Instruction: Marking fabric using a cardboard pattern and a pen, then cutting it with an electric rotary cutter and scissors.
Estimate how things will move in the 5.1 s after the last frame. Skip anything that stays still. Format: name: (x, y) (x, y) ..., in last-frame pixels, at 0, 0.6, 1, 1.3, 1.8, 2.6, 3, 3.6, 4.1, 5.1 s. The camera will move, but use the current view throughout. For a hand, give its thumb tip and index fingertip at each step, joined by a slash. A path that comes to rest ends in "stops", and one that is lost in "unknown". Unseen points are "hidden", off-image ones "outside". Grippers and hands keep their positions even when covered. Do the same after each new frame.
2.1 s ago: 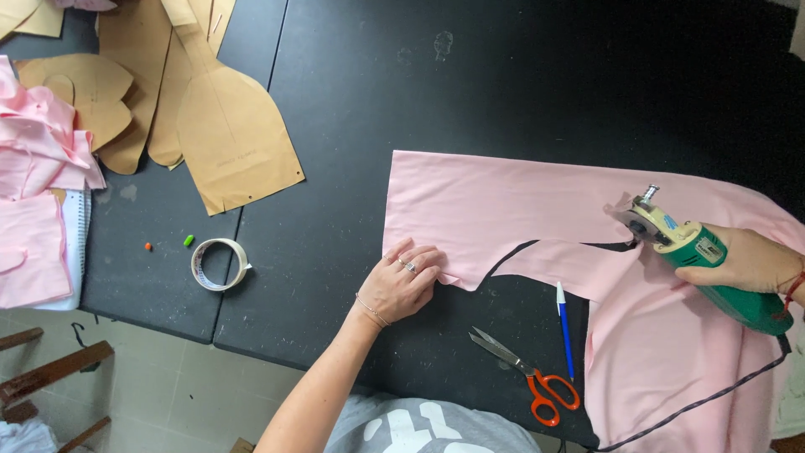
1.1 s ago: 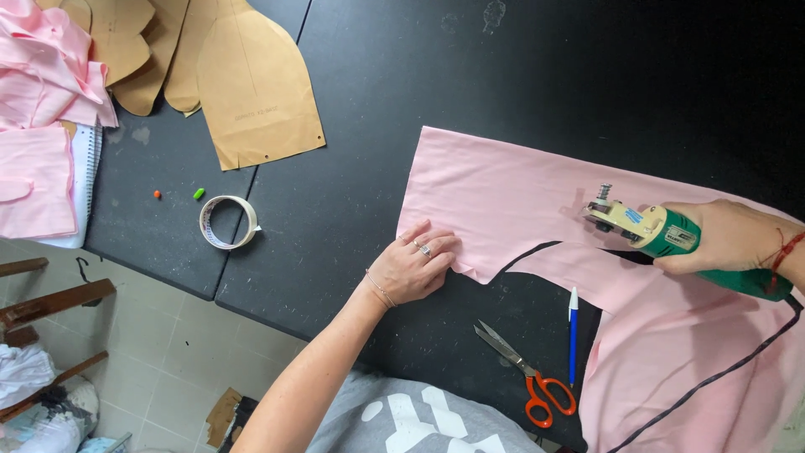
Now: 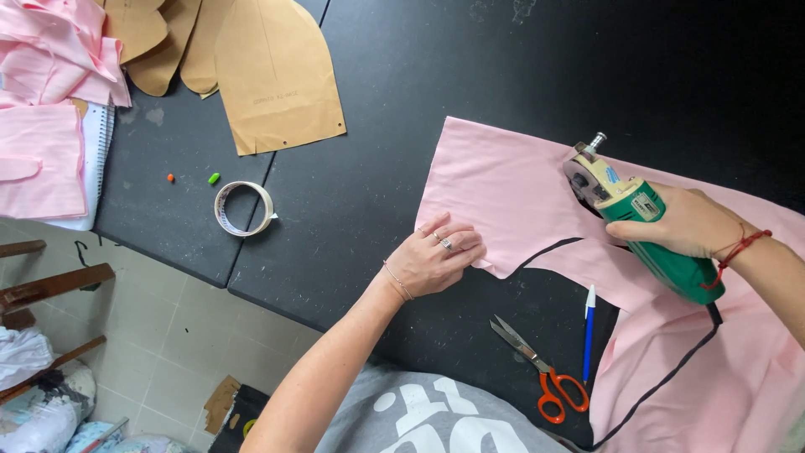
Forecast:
green electric rotary cutter: (639, 216) (617, 163) (577, 136) (544, 121) (479, 126) (557, 308) (575, 292) (545, 278) (512, 278) (441, 250)
large pink fabric sheet: (692, 333) (651, 286) (615, 242) (576, 245) (524, 321) (396, 350) stops
paddle-shaped pink fabric piece: hidden hidden hidden hidden hidden (459, 208) (459, 208) (454, 205) (454, 198) (454, 188)
left hand: (466, 259)/(484, 248) (467, 258)/(480, 245) (464, 250)/(475, 244) (463, 248)/(470, 241) (446, 252)/(455, 253) (400, 294)/(410, 288) (396, 293)/(408, 286) (393, 291)/(403, 288) (397, 293)/(405, 293) (391, 295)/(399, 295)
right hand: (608, 229)/(623, 213) (592, 189)/(600, 162) (559, 167)/(561, 142) (526, 155)/(533, 135) (472, 157)/(484, 131) (543, 333)/(532, 274) (560, 323)/(558, 283) (529, 310)/(526, 269) (491, 303)/(496, 263) (422, 271)/(441, 244)

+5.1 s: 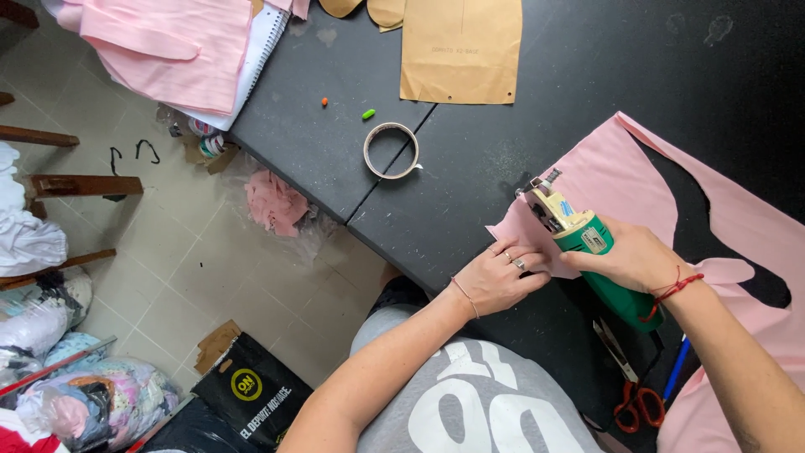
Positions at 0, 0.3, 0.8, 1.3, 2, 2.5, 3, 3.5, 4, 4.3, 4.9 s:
green electric rotary cutter: (586, 244) (567, 225) (720, 382) (706, 413) (652, 398) (542, 343) (531, 310) (547, 302) (581, 359) (591, 343) (552, 253)
paddle-shaped pink fabric piece: (610, 189) (611, 203) (611, 203) (611, 203) (520, 224) (510, 205) (510, 201) (503, 202) (501, 229) (501, 234) (311, 137)
small pink fabric scrap: (509, 228) (514, 230) (485, 252) hidden hidden hidden hidden hidden hidden hidden hidden
left hand: (540, 273)/(545, 276) (540, 278)/(544, 280) (481, 268)/(484, 273) (398, 216)/(403, 213) (463, 264)/(456, 261) (488, 267)/(495, 252) (487, 250)/(498, 252) (479, 250)/(484, 257) (543, 205)/(554, 174) (558, 229)/(547, 208) (292, 145)/(269, 128)
right hand: (566, 259)/(578, 239) (552, 244)/(561, 209) (706, 384)/(699, 367) (684, 405)/(677, 392) (627, 387)/(632, 382) (530, 328)/(535, 332) (510, 283)/(523, 304) (539, 287)/(538, 296) (567, 346)/(586, 348) (572, 333)/(590, 340) (518, 287)/(548, 269)

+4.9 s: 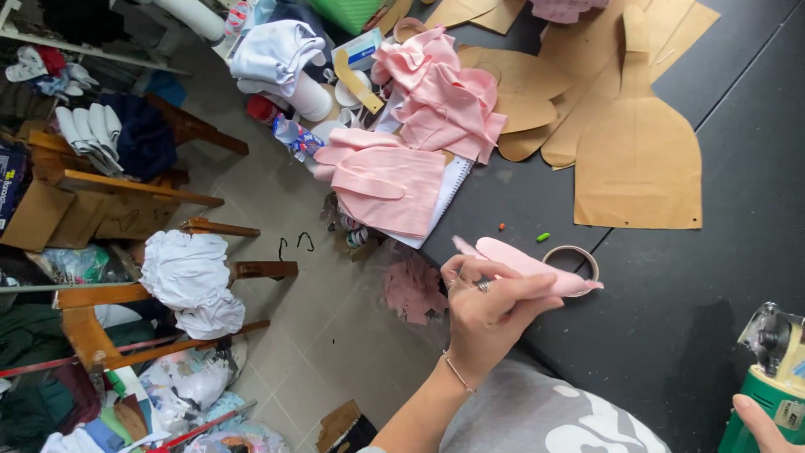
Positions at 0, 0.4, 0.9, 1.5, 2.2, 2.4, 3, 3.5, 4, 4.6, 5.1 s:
green electric rotary cutter: (772, 384) (726, 365) (714, 322) (677, 272) (673, 280) stops
paddle-shaped pink fabric piece: (535, 269) (418, 199) (400, 187) stops
orange-handled scissors: outside outside outside outside outside outside (766, 365) (759, 365) stops
left hand: (553, 289)/(543, 279) (359, 175)/(344, 168) (428, 199)/(398, 171) (754, 305)/(782, 301) outside outside (789, 366)/outside outside unknown
right hand: (725, 419)/(766, 402) (687, 366)/(734, 381) (677, 337)/(748, 344) (698, 295)/(718, 282) outside outside outside outside outside outside outside

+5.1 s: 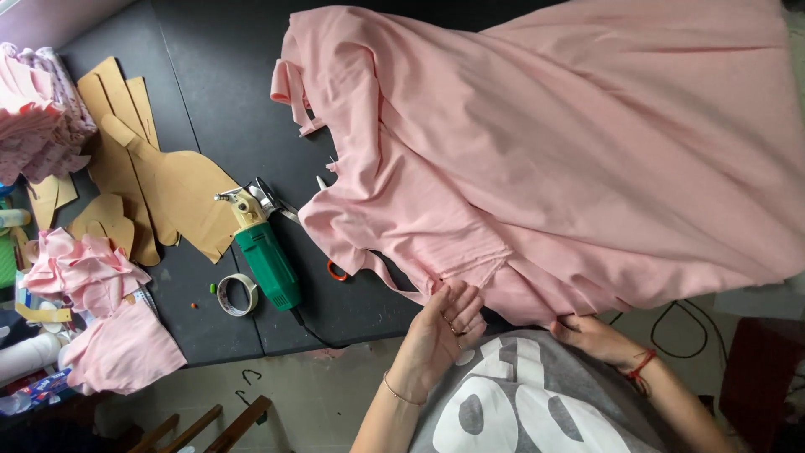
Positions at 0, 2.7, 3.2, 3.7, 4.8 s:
large pink fabric sheet: (553, 170) (573, 128) (556, 157) (547, 90) (536, 67)
left hand: (444, 285)/(459, 285) (378, 272)/(369, 289) (377, 329)/(386, 343) (330, 240)/(346, 220) (423, 177)/(395, 150)
right hand: (551, 325)/(543, 340) outside unknown

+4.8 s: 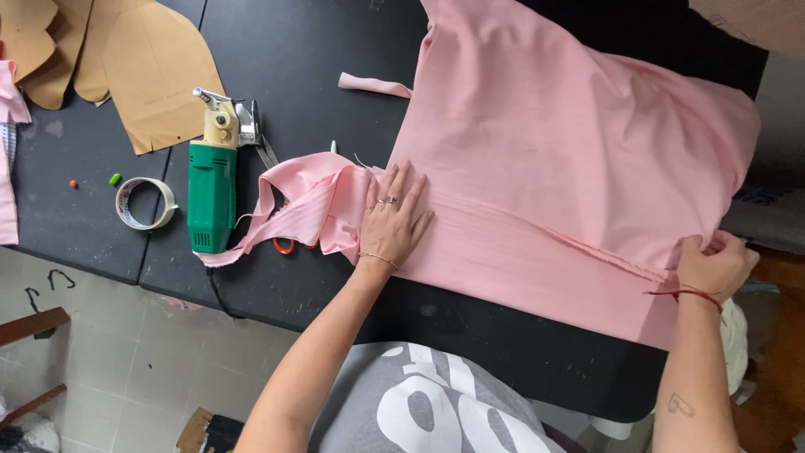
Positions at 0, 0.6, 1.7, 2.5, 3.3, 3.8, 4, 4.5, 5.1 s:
large pink fabric sheet: (566, 182) (545, 196) (555, 197) (560, 174) (518, 167) stops
paddle-shaped cardboard pattern: (161, 73) (161, 73) (161, 73) (161, 73) (161, 73) (161, 73) (179, 48) (182, 37) (488, 233)
left hand: (434, 213)/(426, 176) (374, 197)/(364, 175) (342, 204)/(340, 197) (469, 224)/(491, 203) (201, 160)/(197, 147) (172, 106)/(148, 101) (177, 102)/(146, 89) (197, 93)/(139, 74) (433, 267)/(453, 265)
right hand: (701, 244)/(715, 235) (649, 288)/(663, 274) (723, 288)/(723, 284) (579, 236)/(585, 227) (531, 257)/(558, 228) (528, 255)/(556, 225) (526, 255)/(554, 224) (527, 255)/(554, 226) (566, 278)/(547, 255)

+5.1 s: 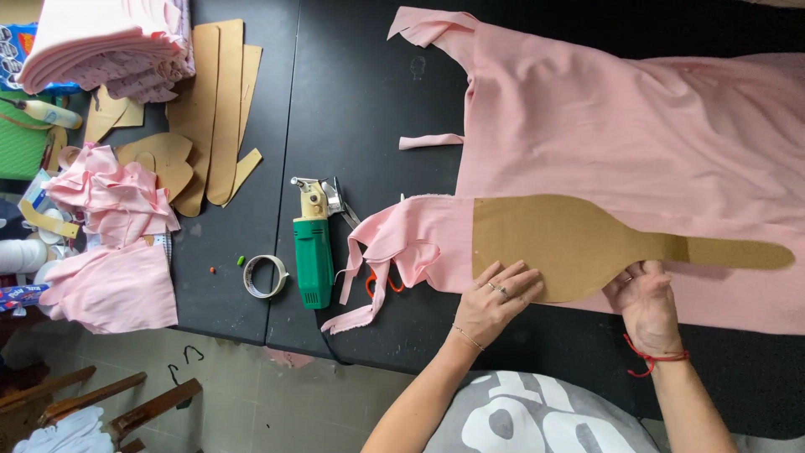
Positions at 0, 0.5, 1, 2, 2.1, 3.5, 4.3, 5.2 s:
large pink fabric sheet: (616, 170) (616, 170) (616, 170) (637, 163) (638, 161) (640, 170) (604, 158) (604, 158)
paddle-shaped cardboard pattern: (566, 248) (554, 248) (552, 242) (550, 218) (550, 218) (548, 214) (525, 214) (509, 230)
left hand: (518, 290)/(538, 284) (493, 295)/(521, 280) (502, 259)/(504, 245) (433, 186)/(427, 194) (434, 179)/(429, 185) (584, 251)/(583, 210) (483, 262)/(481, 236) (516, 270)/(511, 239)
right hand: (663, 279)/(636, 259) (629, 266)/(630, 274) (629, 285)/(635, 305) outside outside (769, 299)/(770, 318) (562, 213)/(580, 191) (573, 212)/(573, 208)

